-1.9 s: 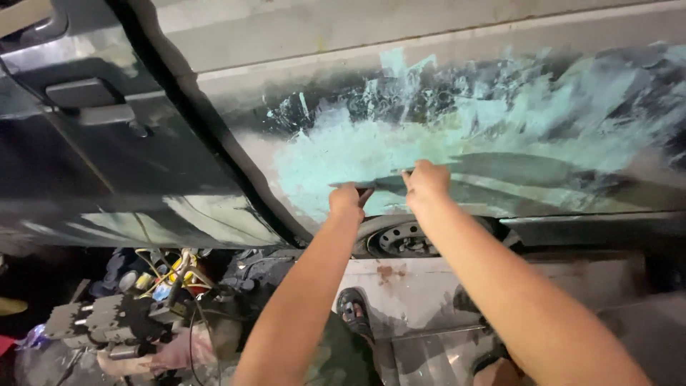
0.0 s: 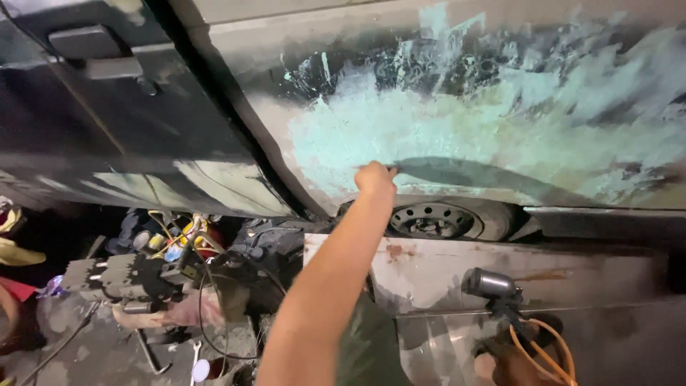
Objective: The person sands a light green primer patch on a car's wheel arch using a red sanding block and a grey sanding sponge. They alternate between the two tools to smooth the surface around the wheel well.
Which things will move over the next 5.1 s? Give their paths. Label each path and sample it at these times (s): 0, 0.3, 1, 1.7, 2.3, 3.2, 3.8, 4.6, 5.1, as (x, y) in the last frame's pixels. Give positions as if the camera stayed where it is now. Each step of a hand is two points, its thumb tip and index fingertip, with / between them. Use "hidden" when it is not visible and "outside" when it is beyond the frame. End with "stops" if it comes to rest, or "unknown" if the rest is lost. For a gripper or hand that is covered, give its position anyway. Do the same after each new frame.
red flat sanding block: (392, 172) (346, 107) (376, 185) (376, 251) (327, 175) (380, 240) (372, 163) (371, 256) (345, 201)
grey-green flat sanding pad: hidden (480, 330) (443, 192) (379, 163) (402, 109) (449, 233) (452, 277) (424, 170) (534, 68)
left hand: (375, 184)/(393, 166) (352, 125)/(360, 112) (365, 208)/(376, 179) (375, 249)/(372, 252) (333, 185)/(318, 164) (382, 238)/(381, 234) (373, 175)/(373, 166) (366, 255)/(370, 256) (349, 216)/(335, 190)
right hand: (487, 356)/(481, 349) (502, 370)/(481, 343) (452, 197)/(460, 206) (391, 162)/(391, 155) (413, 136)/(392, 113) (446, 252)/(439, 232) (456, 290)/(461, 290) (445, 164)/(451, 172) (528, 115)/(536, 83)

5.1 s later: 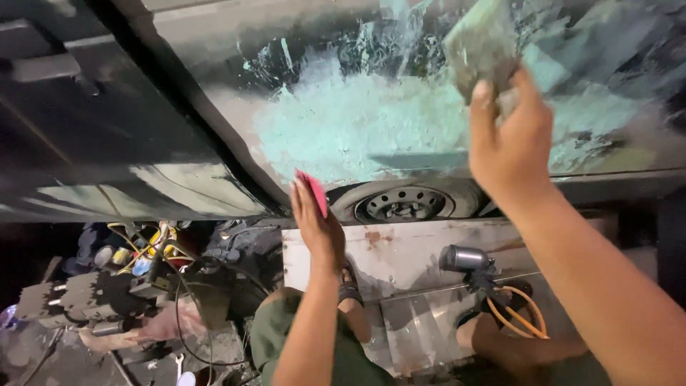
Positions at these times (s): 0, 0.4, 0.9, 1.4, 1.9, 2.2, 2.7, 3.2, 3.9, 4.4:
red flat sanding block: (314, 193) (349, 156) (377, 233) (405, 219) (459, 310) (457, 317) (425, 287) (433, 303) (480, 334) (446, 311)
grey-green flat sanding pad: (480, 47) (424, 132) (417, 202) (478, 274) (490, 287) (508, 267) (449, 316) (479, 316) (486, 304) (496, 307)
left hand: (319, 208)/(302, 183) (343, 170)/(352, 147) (373, 236)/(374, 223) (391, 217)/(404, 222) (453, 313)/(438, 331) (444, 307)/(441, 331) (421, 289)/(436, 290) (416, 294)/(424, 300) (463, 338)/(476, 314) (440, 321)/(441, 299)
right hand: (478, 93)/(483, 62) (413, 155)/(402, 137) (411, 222)/(404, 205) (495, 308)/(496, 278) (505, 282)/(506, 299) (536, 276)/(532, 272) (470, 345)/(445, 328) (504, 342)/(481, 329) (511, 304)/(498, 296) (517, 326)/(514, 300)

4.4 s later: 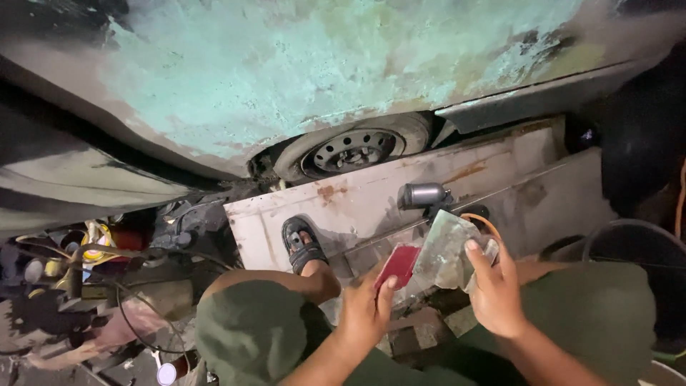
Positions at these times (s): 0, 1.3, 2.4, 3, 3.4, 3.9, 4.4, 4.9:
red flat sanding block: (398, 268) (368, 257) (388, 260) (396, 267) (406, 277) (395, 261) (393, 260) (410, 268)
grey-green flat sanding pad: (450, 251) (433, 265) (450, 243) (438, 249) (443, 245) (455, 248) (464, 233) (454, 227)
left hand: (392, 281)/(392, 254) (341, 250)/(357, 247) (379, 276)/(390, 272) (393, 283)/(391, 290) (406, 286)/(407, 264) (385, 271)/(394, 276) (376, 266)/(390, 256) (393, 277)/(404, 270)
right hand: (473, 264)/(467, 242) (462, 283)/(449, 268) (478, 242)/(474, 238) (456, 236)/(461, 253) (462, 235)/(452, 233) (475, 239)/(471, 245) (486, 226)/(481, 229) (480, 221)/(476, 229)

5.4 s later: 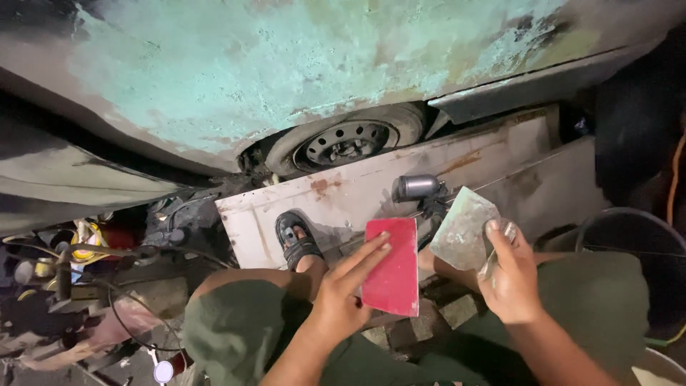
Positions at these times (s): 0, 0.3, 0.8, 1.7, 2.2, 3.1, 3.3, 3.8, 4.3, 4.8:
red flat sanding block: (390, 266) (396, 257) (363, 243) (390, 255) (397, 276) (407, 271) (398, 276) (388, 269) (388, 273) (388, 266)
grey-green flat sanding pad: (468, 231) (458, 238) (464, 245) (456, 247) (442, 252) (456, 245) (454, 244) (465, 249) (456, 243) (426, 308)
left hand: (382, 285)/(388, 246) (391, 280)/(382, 244) (357, 252)/(353, 244) (385, 269)/(391, 273) (408, 295)/(394, 294) (398, 281)/(404, 269) (390, 286)/(409, 257) (381, 280)/(394, 254) (383, 282)/(393, 257) (356, 268)/(394, 255)
right hand: (482, 262)/(491, 224) (473, 268)/(480, 230) (477, 268)/(490, 241) (479, 243)/(477, 240) (461, 237)/(461, 246) (477, 234)/(471, 239) (470, 229)/(457, 216) (488, 243)/(485, 237) (462, 258)/(460, 238) (436, 312)/(435, 308)

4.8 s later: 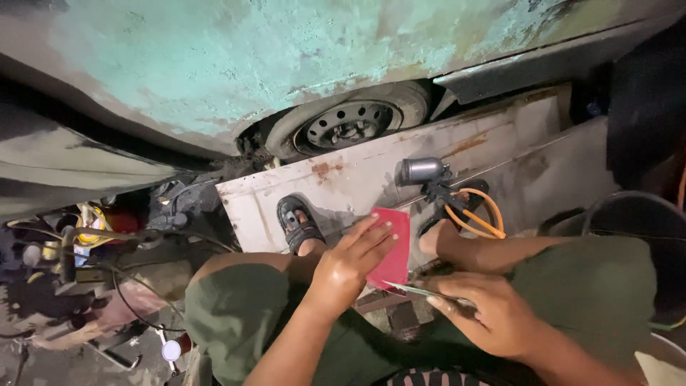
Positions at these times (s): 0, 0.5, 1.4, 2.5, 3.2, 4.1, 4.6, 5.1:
red flat sanding block: (388, 251) (392, 253) (406, 269) (402, 260) (404, 262) (400, 249) (397, 252) (394, 249)
grey-green flat sanding pad: (427, 293) (465, 231) (452, 235) (455, 254) (455, 261) (462, 255) (464, 232) (451, 261)
left hand: (356, 253)/(394, 239) (383, 262)/(396, 239) (407, 286)/(413, 242) (390, 271)/(406, 242) (395, 276)/(405, 244) (382, 266)/(398, 241) (376, 260)/(400, 237) (353, 250)/(395, 233)
right hand: (436, 298)/(436, 293) (473, 230)/(472, 217) (459, 233)/(460, 220) (461, 241)/(458, 233) (458, 246)/(452, 235) (470, 245)/(476, 235) (469, 227)/(477, 211) (454, 257)/(454, 242)

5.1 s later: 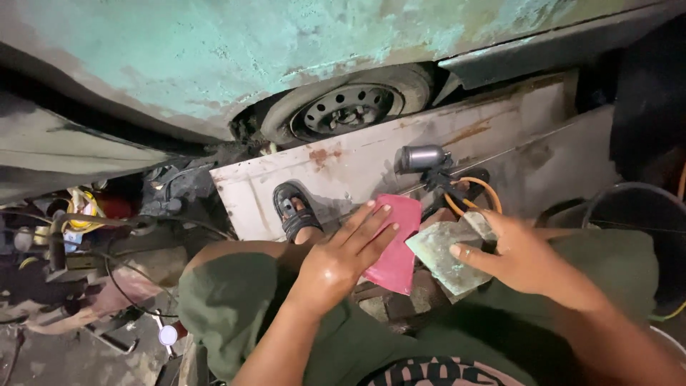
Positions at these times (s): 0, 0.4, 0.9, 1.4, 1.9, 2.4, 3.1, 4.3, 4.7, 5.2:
red flat sanding block: (392, 243) (389, 237) (390, 237) (394, 240) (392, 243) (378, 236) (371, 230) (330, 227) (400, 218) (377, 240)
grey-green flat sanding pad: (450, 255) (450, 292) (440, 278) (438, 280) (465, 243) (423, 242) (451, 221) (446, 237) (427, 204) (419, 221)
left hand: (350, 243)/(394, 227) (352, 239)/(390, 222) (348, 243)/(395, 224) (354, 244)/(398, 224) (383, 246)/(384, 248) (364, 226)/(373, 218) (371, 238)/(362, 222) (304, 230)/(295, 205) (385, 238)/(395, 215) (362, 225)/(364, 218)
right hand: (453, 252)/(454, 236) (456, 286)/(451, 260) (444, 275)/(453, 268) (446, 279)/(457, 273) (483, 258)/(479, 231) (443, 270)/(419, 259) (458, 223)/(460, 213) (438, 235)/(435, 218) (422, 208)/(431, 204) (439, 234)/(426, 216)

